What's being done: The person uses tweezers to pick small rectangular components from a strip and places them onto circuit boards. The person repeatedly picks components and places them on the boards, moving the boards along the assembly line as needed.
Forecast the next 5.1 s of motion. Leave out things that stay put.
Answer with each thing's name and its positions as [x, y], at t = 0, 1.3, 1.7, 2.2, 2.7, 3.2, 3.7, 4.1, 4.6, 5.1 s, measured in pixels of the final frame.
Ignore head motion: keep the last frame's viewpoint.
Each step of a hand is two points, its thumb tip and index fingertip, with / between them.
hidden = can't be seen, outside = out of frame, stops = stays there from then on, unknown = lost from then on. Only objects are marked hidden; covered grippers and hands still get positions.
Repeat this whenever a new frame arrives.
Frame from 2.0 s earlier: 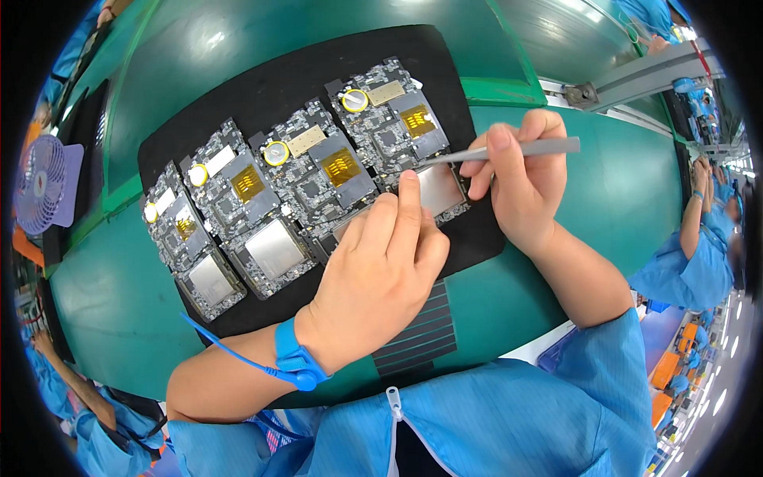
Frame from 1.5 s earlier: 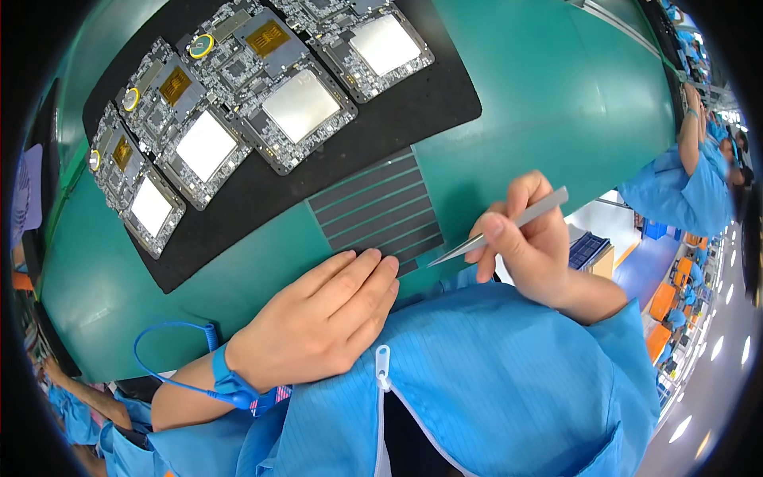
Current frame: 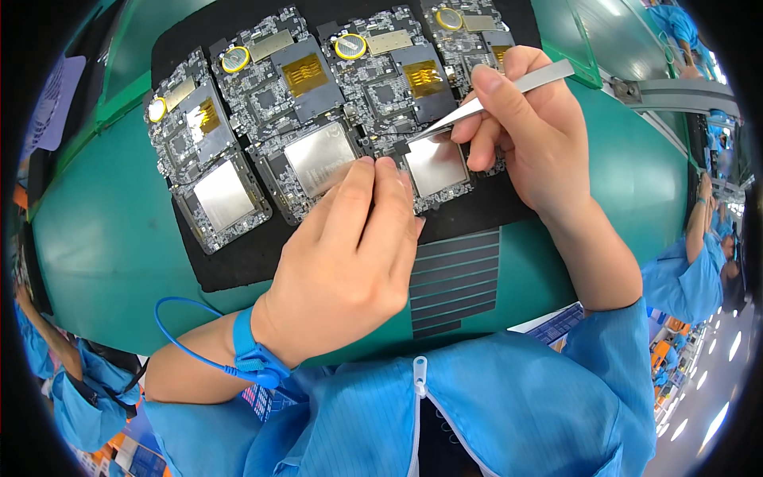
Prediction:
metal tweezers: [491, 100] [499, 106] [498, 107] [511, 118] [504, 147] [554, 261] [528, 316] [533, 329] [411, 78] [393, 62]
small black rectangular pad: hidden hidden hidden hidden hidden [460, 324] [464, 323] [468, 339] [299, 147] [289, 128]
left hand: [387, 225]/[399, 181] [385, 226]/[397, 186] [386, 226]/[398, 185] [392, 221]/[402, 187] [400, 223]/[405, 188] [416, 339]/[438, 315] [414, 345]/[436, 318] [416, 341]/[441, 319] [306, 221]/[308, 180] [311, 212]/[309, 171]
right hand: [487, 70]/[496, 78] [495, 78]/[509, 83] [490, 79]/[505, 81] [494, 97]/[520, 90] [470, 140]/[503, 132] [554, 248]/[573, 237] [519, 311]/[540, 306] [534, 318]/[557, 310] [405, 50]/[428, 56] [375, 37]/[404, 41]

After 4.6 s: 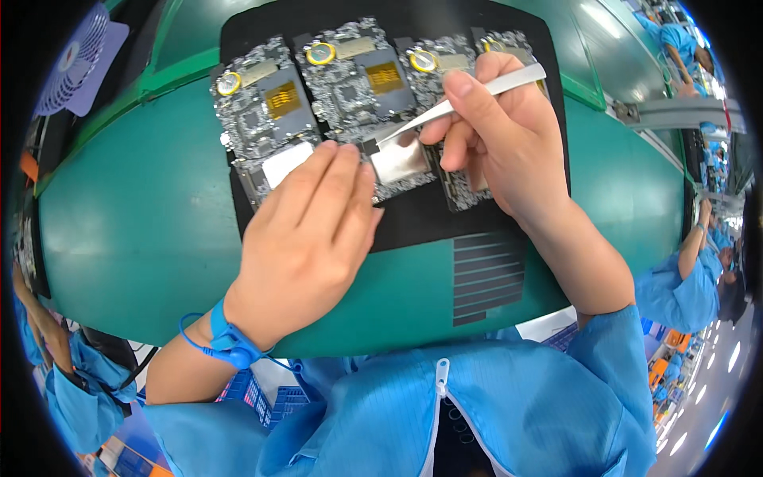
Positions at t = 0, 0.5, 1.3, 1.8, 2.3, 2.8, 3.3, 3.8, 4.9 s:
metal tweezers: [463, 101] [447, 87] [461, 118] [447, 147] [551, 283] [532, 318] [534, 313] [522, 220] [349, 117]
small black rectangular pad: [370, 147] [359, 130] [359, 140] [358, 147] [358, 147] [358, 147] [358, 147] [358, 147] hidden
small black rectangular pad: hidden hidden hidden hidden hidden [471, 318] [474, 320] [431, 245] [278, 168]
left hand: [355, 217]/[366, 179] [359, 210]/[365, 172] [360, 219]/[368, 187] [357, 219]/[366, 189] [411, 330]/[437, 313] [431, 338]/[453, 324] [434, 343]/[456, 324] [387, 318]/[406, 294] [299, 244]/[303, 208]
right hand: [463, 79]/[474, 85] [437, 65]/[453, 69] [432, 105]/[463, 99] [403, 147]/[438, 133] [550, 271]/[569, 260] [526, 312]/[542, 307] [535, 304]/[547, 300] [537, 193]/[545, 192] [327, 97]/[359, 93]

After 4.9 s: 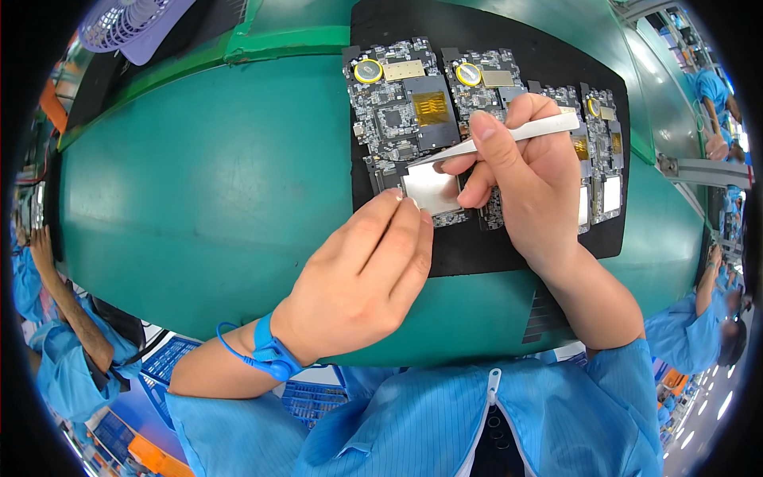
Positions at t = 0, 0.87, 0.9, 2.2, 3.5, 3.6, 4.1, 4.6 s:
metal tweezers: [495, 141] [498, 189] [497, 188] [661, 277] [602, 321] stops
black foam tray with four circuit boards: [507, 149] [507, 149] [507, 149] [600, 228] [670, 258] stops
left hand: [401, 250]/[422, 216] [379, 203]/[393, 180] [382, 205]/[397, 182] [597, 230]/[583, 217] [531, 342]/[552, 328] [531, 340]/[554, 324] [527, 342]/[552, 325] [536, 340]/[551, 328]
right hand: [485, 117]/[502, 120] [452, 188]/[488, 176] [450, 189]/[486, 176] [650, 274]/[650, 261] [603, 312]/[606, 313] [603, 312]/[606, 313] [602, 315]/[606, 313] [600, 321]/[608, 317]

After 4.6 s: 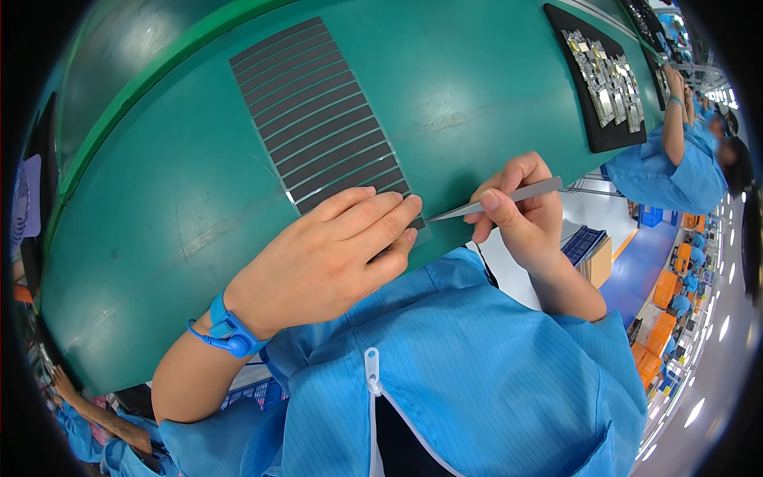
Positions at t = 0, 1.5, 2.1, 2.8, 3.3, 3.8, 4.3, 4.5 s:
metal tweezers: [496, 202] [527, 76] outside outside outside [405, 14] [408, 44] [402, 46]
black foam tray with three circuit boards: hidden hidden hidden outside outside [260, 114] stops
small black rectangular pad: [418, 223] [459, 88] outside outside outside [317, 56] [310, 82] [308, 81]
left hand: [393, 263]/[402, 240] [399, 256]/[413, 224] [259, 136]/[258, 114] [201, 3]/outside [175, 59]/[174, 49] [265, 251]/[258, 214] [334, 174]/[320, 119] [336, 173]/[319, 119]
right hand: [485, 198]/[503, 187] [551, 51]/[542, 57] outside outside outside outside [400, 20]/[416, 26] [400, 21]/[416, 27]

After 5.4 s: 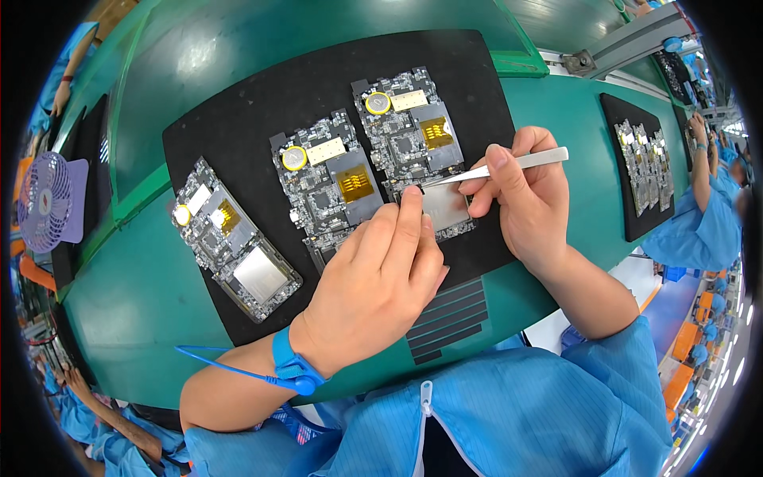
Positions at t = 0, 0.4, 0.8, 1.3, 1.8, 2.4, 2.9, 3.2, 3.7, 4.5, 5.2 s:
metal tweezers: [496, 168] [503, 198] [495, 203] [502, 202] [493, 199] [516, 338] [505, 341] [503, 341] [509, 339] [422, 219] [421, 214]
small black rectangular pad: hidden hidden hidden hidden hidden [437, 352] [437, 352] [437, 351] [442, 360] [336, 244] [337, 245]
left hand: [423, 271]/[423, 226] [423, 276]/[428, 224] [421, 275]/[422, 224] [421, 274]/[427, 223] [420, 273]/[430, 223] [406, 382]/[423, 362] [403, 376]/[422, 357] [402, 376]/[422, 357] [403, 378]/[418, 359] [349, 296]/[344, 266] [352, 297]/[344, 268]
right hand: [500, 150]/[509, 149] [489, 188]/[517, 183] [469, 201]/[494, 190] [478, 195]/[499, 185] [461, 196]/[479, 186] [509, 337]/[527, 325] [496, 345]/[513, 330] [494, 345]/[513, 329] [521, 325]/[535, 311] [419, 198]/[441, 196] [420, 193]/[441, 190]

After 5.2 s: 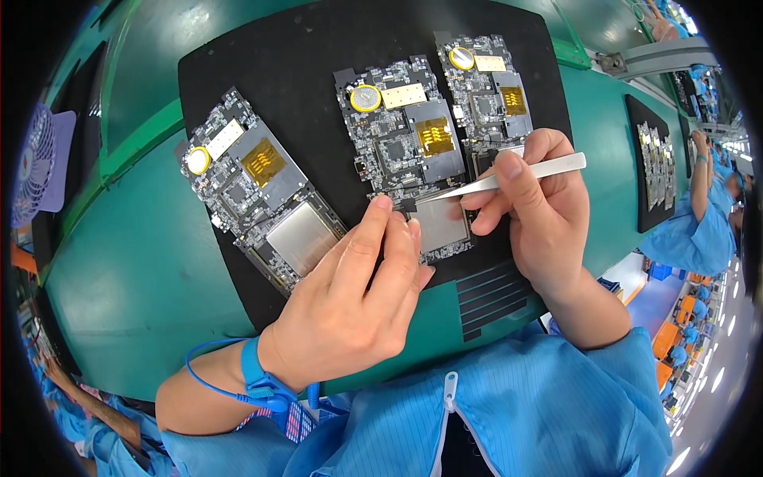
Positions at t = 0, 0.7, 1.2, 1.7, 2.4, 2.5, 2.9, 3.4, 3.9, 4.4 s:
metal tweezers: [501, 180] [503, 180] [511, 198] [497, 235] [575, 295] [576, 294] [574, 289] [585, 297] [381, 157] [353, 162]
small black rectangular pad: hidden hidden hidden hidden [522, 298] [522, 298] [524, 299] [532, 307] [295, 231] [286, 235]
left hand: [403, 268]/[405, 233] [400, 271]/[405, 234] [398, 275]/[409, 232] [397, 269]/[408, 233] [482, 342]/[506, 319] [484, 338]/[507, 313] [483, 336]/[504, 305] [486, 336]/[504, 304] [305, 288]/[296, 260] [311, 292]/[299, 261]
right hand: [508, 158]/[518, 159] [504, 160]/[517, 159] [512, 187]/[534, 177] [451, 233]/[482, 221] [577, 286]/[587, 280] [578, 285]/[588, 282] [577, 282]/[585, 279] [600, 283]/[608, 277] [371, 123]/[396, 122] [334, 137]/[369, 128]

